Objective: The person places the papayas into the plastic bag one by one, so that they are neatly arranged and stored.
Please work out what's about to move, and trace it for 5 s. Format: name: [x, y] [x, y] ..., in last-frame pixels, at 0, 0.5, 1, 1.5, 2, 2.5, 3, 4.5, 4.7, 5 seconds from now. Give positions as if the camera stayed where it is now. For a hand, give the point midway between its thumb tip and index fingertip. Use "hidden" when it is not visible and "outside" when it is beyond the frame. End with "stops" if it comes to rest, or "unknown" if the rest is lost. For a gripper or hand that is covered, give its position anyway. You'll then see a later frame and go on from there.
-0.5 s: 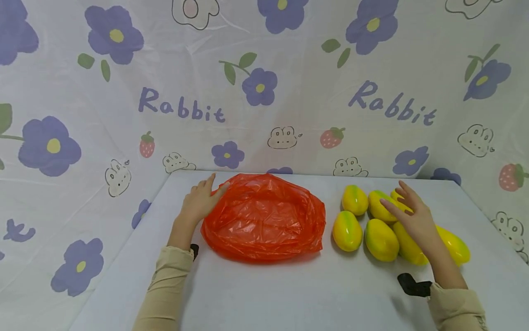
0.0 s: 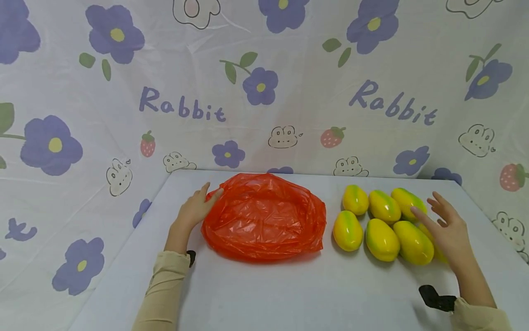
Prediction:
yellow-green papaya: [438, 246] [438, 246] [438, 246] [444, 244] [444, 243] [449, 234] [448, 225] [376, 196] [364, 194] [347, 191]
right hand: [414, 196] [441, 212] [441, 222] [438, 224] [438, 224] [447, 220] [446, 212] [380, 186] [369, 184] [353, 182]

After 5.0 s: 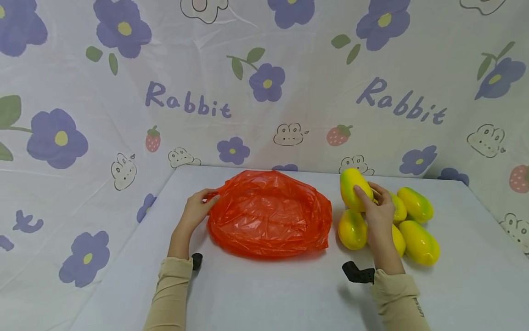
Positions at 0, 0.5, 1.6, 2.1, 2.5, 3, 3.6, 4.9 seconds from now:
yellow-green papaya: [355, 190] [330, 191] [283, 197] [267, 200] [257, 203] [245, 208] [241, 214] [227, 217]
right hand: [359, 181] [336, 182] [292, 188] [276, 191] [267, 194] [257, 198] [252, 203] [246, 204]

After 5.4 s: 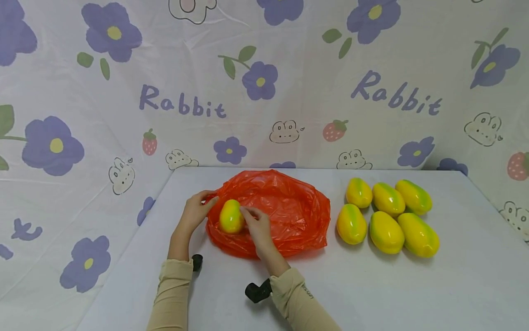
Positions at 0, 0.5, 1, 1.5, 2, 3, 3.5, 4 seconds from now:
right hand: [248, 203] [252, 201] [260, 196] [271, 192] [285, 190] [328, 185] [358, 184] [387, 188]

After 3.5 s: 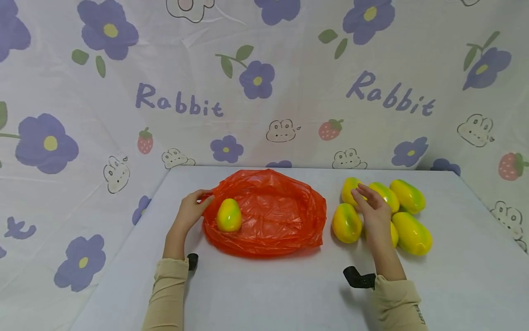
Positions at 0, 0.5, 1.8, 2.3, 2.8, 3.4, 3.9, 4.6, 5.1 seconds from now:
yellow-green papaya: [412, 234] [412, 234] [412, 234] [412, 234] [412, 234] [411, 232] [418, 227] [403, 208] [370, 197]
right hand: [353, 183] [381, 188] [423, 204] [416, 210] [412, 210] [406, 210] [413, 206] [401, 189] [369, 179]

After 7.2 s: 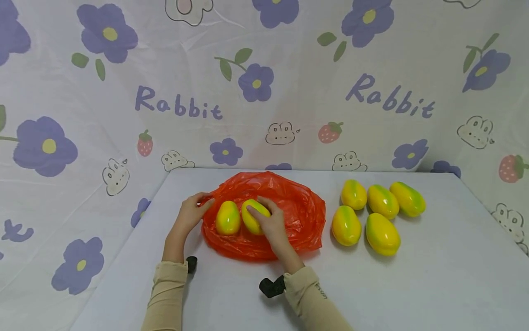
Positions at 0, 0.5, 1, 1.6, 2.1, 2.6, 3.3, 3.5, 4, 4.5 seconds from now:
yellow-green papaya: [255, 217] [251, 220] [244, 224] stops
right hand: [259, 197] [254, 201] [254, 200] [257, 201] [259, 201] [259, 201] [265, 198] [268, 196] [282, 192] [298, 189]

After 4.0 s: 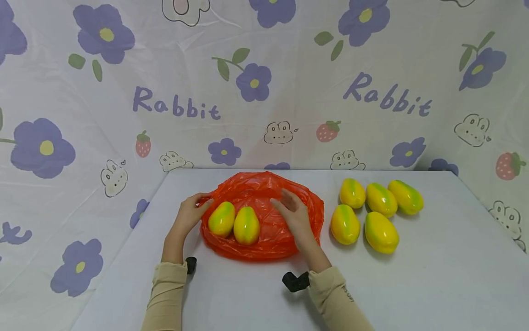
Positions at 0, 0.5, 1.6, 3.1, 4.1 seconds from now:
right hand: [281, 191] [297, 188] [343, 186] [385, 207] [378, 209]

